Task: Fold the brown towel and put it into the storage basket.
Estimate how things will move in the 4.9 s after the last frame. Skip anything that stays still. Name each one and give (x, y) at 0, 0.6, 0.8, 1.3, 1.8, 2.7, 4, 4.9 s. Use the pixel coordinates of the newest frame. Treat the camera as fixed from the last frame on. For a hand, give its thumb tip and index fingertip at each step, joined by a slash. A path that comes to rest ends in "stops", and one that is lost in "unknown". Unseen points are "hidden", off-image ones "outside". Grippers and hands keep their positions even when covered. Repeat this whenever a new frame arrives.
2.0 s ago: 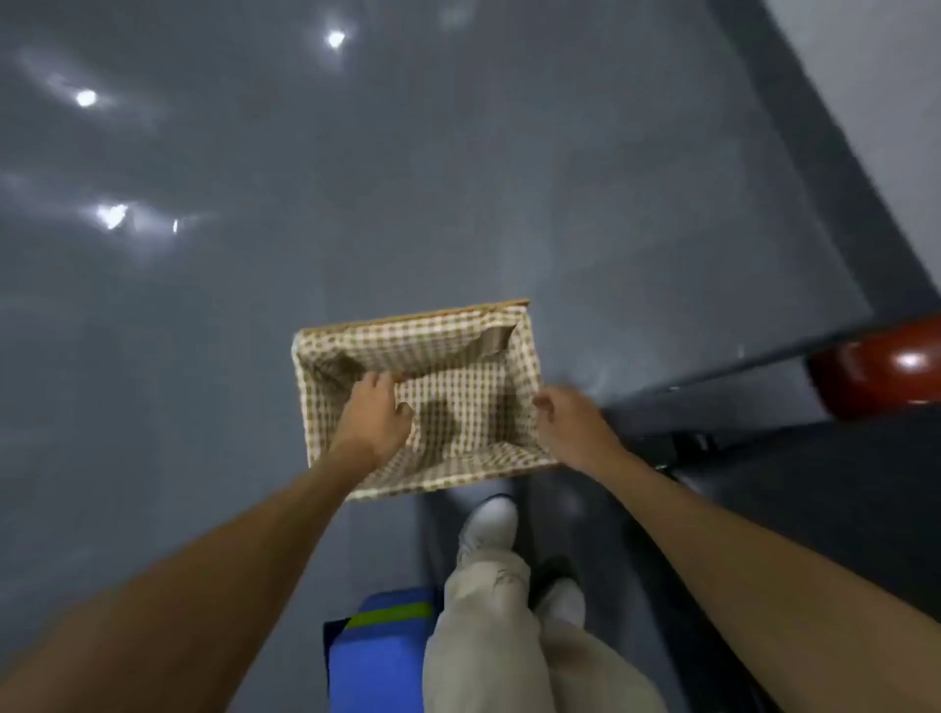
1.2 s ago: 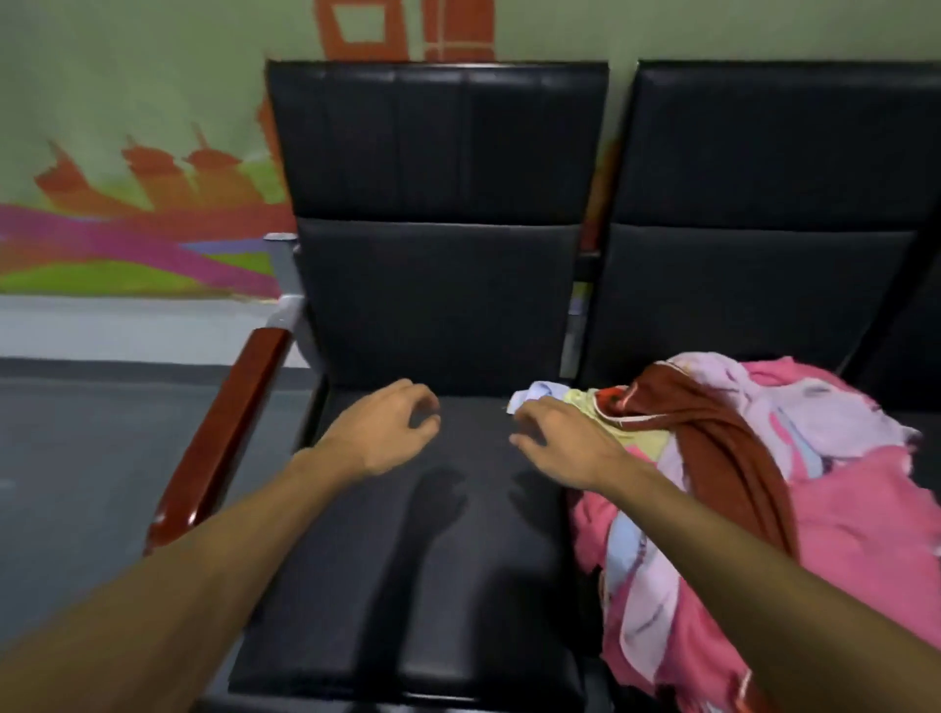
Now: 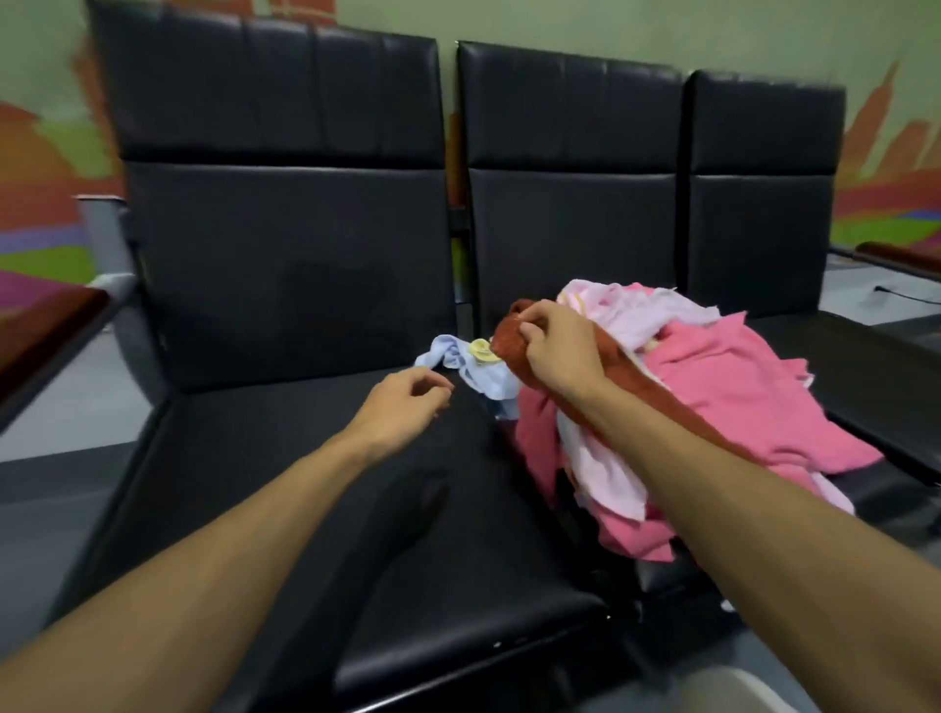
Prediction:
brown towel: (617, 368) (411, 569) (412, 550) (405, 562) (409, 578) (332, 506) (347, 467) (260, 524)
left hand: (442, 391)/(456, 391) (318, 522)/(324, 512) (364, 517)/(339, 514) (315, 522)/(339, 505) (349, 482)/(357, 502) (196, 355)/(213, 362) outside outside
right hand: (528, 328)/(514, 330) (401, 493)/(386, 497) (436, 490)/(444, 505) (389, 453)/(383, 466) (394, 471)/(399, 445) (416, 358)/(431, 321) (549, 146)/(533, 134) (520, 184)/(538, 184)

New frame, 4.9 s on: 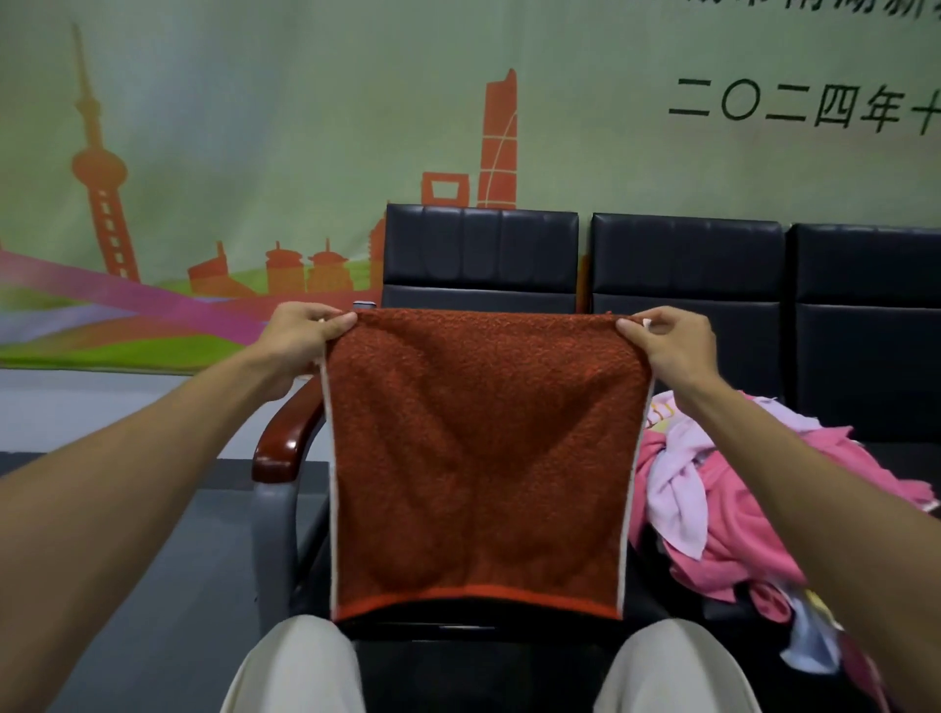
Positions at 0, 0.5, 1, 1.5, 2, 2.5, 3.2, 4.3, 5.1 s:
brown towel: (482, 456) (476, 529) (471, 531) (470, 510) (471, 510) (474, 499) (480, 530) (475, 521) (509, 522)
left hand: (357, 315)/(360, 325) (381, 413)/(377, 422) (405, 454)/(401, 434) (430, 536)/(425, 530) (410, 566)/(411, 560) (410, 558)/(391, 543) (370, 548)/(385, 547) (385, 480)/(367, 474) (478, 459)/(478, 454)
right hand: (615, 322)/(624, 322) (575, 417)/(584, 414) (562, 438)/(555, 437) (531, 526)/(527, 519) (571, 607)/(555, 572) (566, 531)/(566, 529) (588, 584)/(593, 575) (545, 484)/(546, 475) (581, 488)/(575, 482)

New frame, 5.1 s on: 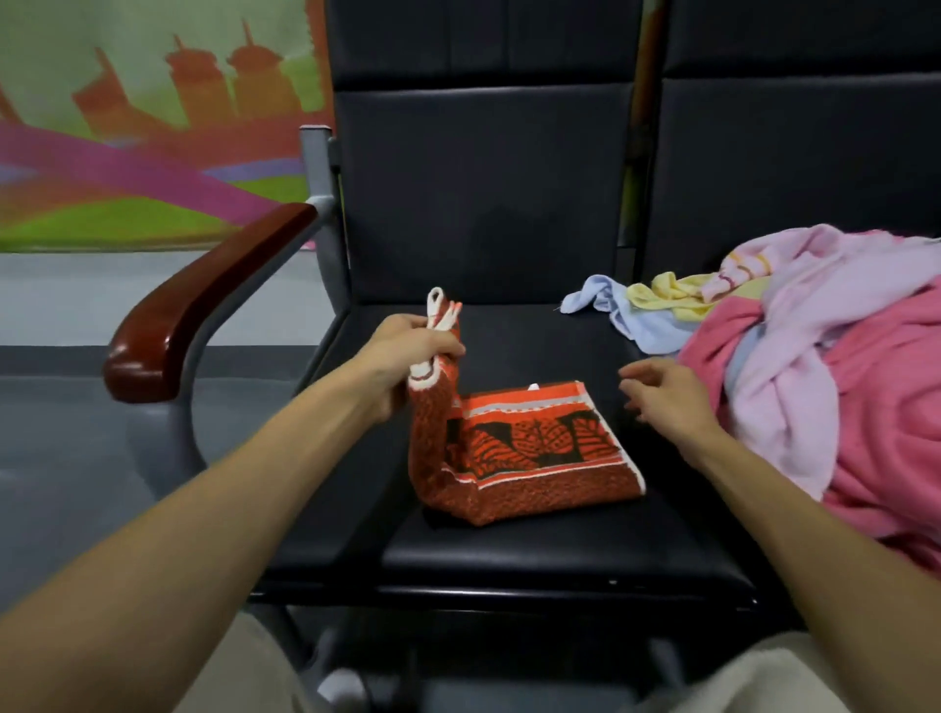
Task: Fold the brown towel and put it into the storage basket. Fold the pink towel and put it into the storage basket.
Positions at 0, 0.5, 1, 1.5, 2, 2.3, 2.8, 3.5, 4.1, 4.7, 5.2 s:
brown towel: (507, 448) (534, 437) (511, 443) (467, 447) (457, 441) (457, 449) (458, 441) (324, 417) outside outside outside
left hand: (458, 355)/(461, 347) (609, 409)/(595, 430) (473, 432)/(479, 430) (391, 504)/(438, 450) (404, 436)/(412, 415) (400, 397)/(398, 387) (415, 418)/(382, 438) (272, 383)/(256, 323) outside outside outside
right hand: (623, 386)/(615, 378) (641, 388)/(627, 383) (549, 437)/(544, 429) (487, 452)/(494, 444) (515, 470)/(511, 443) (496, 431)/(501, 430) (500, 436)/(508, 424) (400, 466)/(391, 440) outside outside outside

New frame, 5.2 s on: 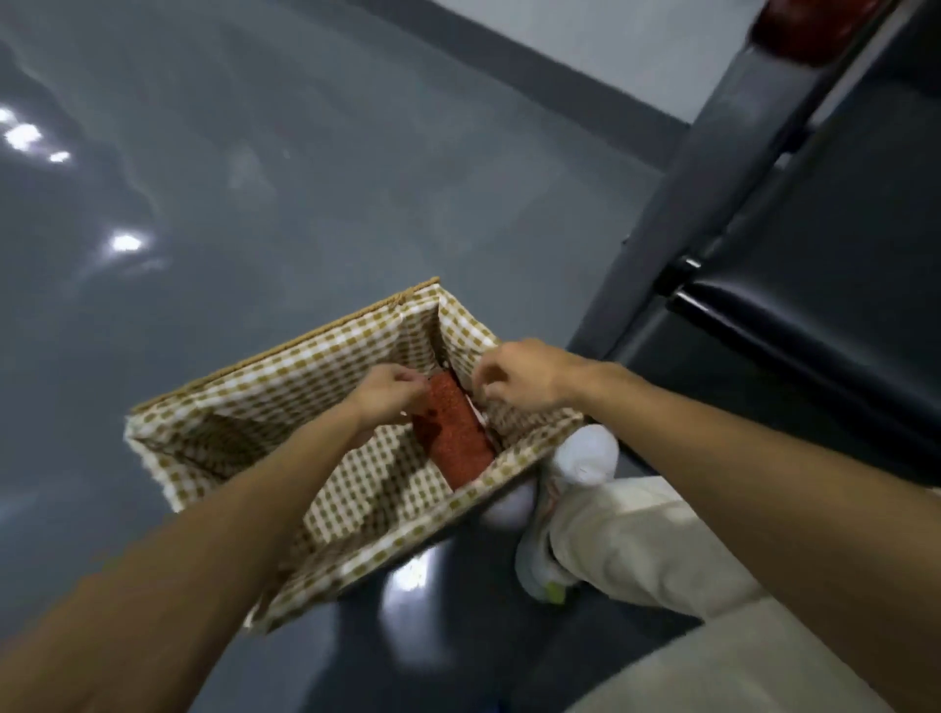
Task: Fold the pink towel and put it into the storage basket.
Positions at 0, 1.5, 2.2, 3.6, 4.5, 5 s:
left hand: (428, 393)/(432, 395) outside outside outside unknown
right hand: (485, 383)/(474, 382) outside outside outside unknown

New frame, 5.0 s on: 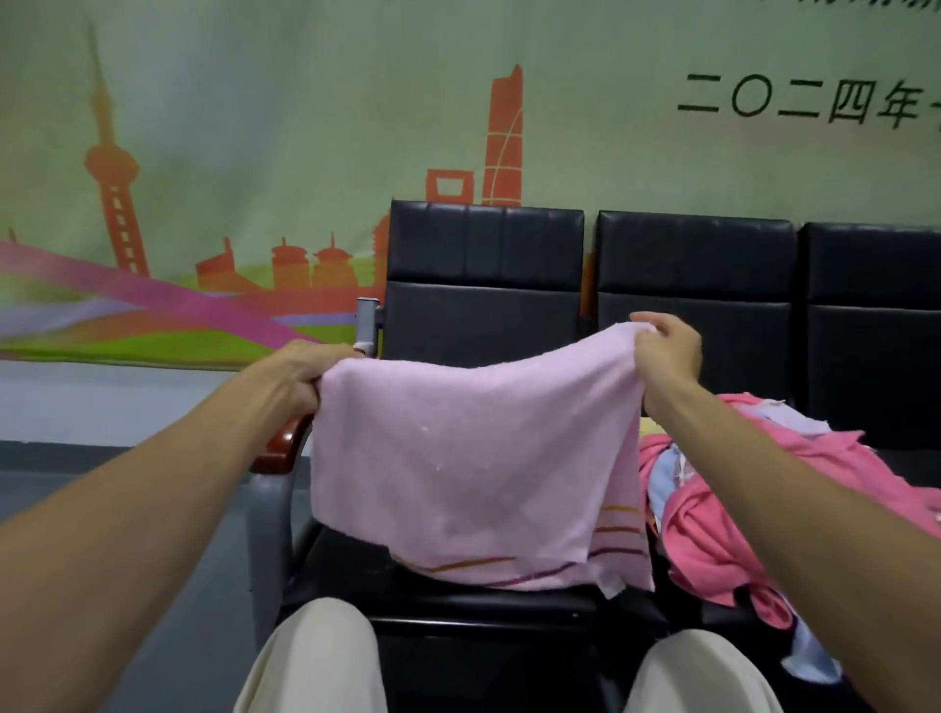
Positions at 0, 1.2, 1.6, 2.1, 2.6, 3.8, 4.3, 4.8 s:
light pink striped towel: (482, 463) (473, 464) (495, 473) (483, 463) (486, 545) (484, 517) (485, 509) (480, 508)
left hand: (375, 369)/(370, 366) (309, 334)/(326, 337) (311, 353)/(334, 350) (322, 325)/(338, 328) (387, 430)/(396, 436) (385, 591)/(403, 569) (395, 522)/(392, 534) (390, 539)/(390, 535)
right hand: (650, 343)/(633, 315) (633, 339)/(633, 340) (653, 329)/(644, 318) (670, 314)/(665, 315) (578, 420)/(572, 420) (590, 614)/(582, 576) (588, 562)/(581, 562) (569, 567)/(581, 565)

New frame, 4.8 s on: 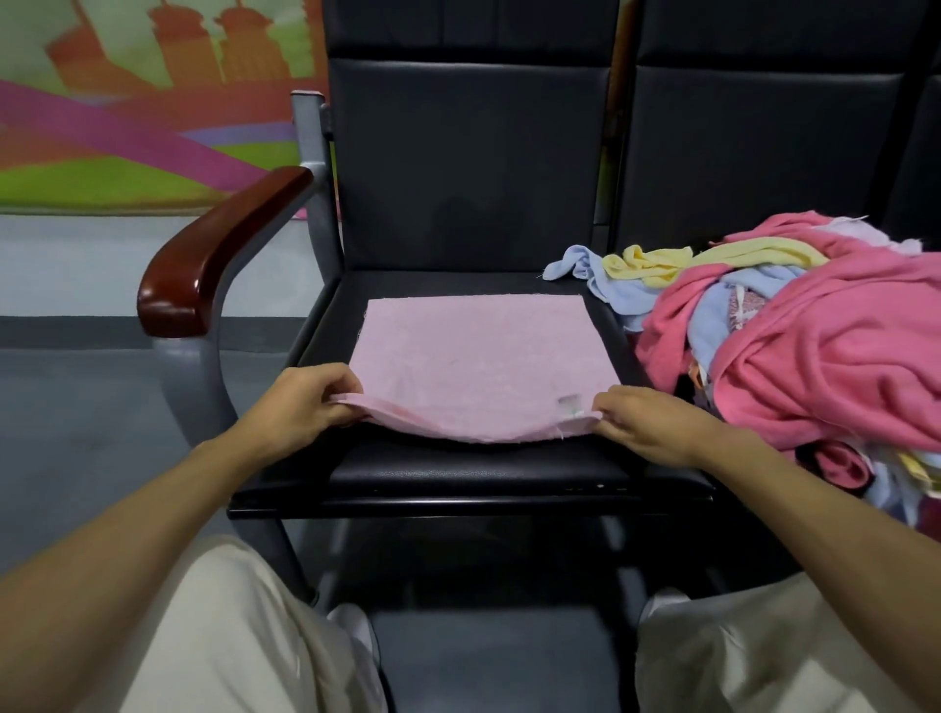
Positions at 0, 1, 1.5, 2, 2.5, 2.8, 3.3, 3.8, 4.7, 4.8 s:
light pink striped towel: (478, 368) (462, 365) (464, 364) (455, 379) (508, 405) (540, 411) (534, 414) (500, 452) (517, 423) (515, 419)
left hand: (362, 410)/(361, 406) (319, 313)/(328, 324) (355, 314)/(361, 311) (346, 366)/(334, 375) (420, 309)/(434, 308) (554, 326)/(551, 332) (507, 381)/(522, 381) (483, 379)/(508, 364) (508, 359)/(508, 327) (498, 369)/(503, 347)
right hand: (592, 430)/(607, 428) (592, 316)/(586, 319) (560, 305)/(548, 305) (521, 369)/(517, 354) (601, 362)/(592, 354) (643, 363)/(632, 355) (597, 380)/(603, 396) (536, 410)/(547, 387) (572, 382)/(573, 362) (566, 375)/(560, 360)

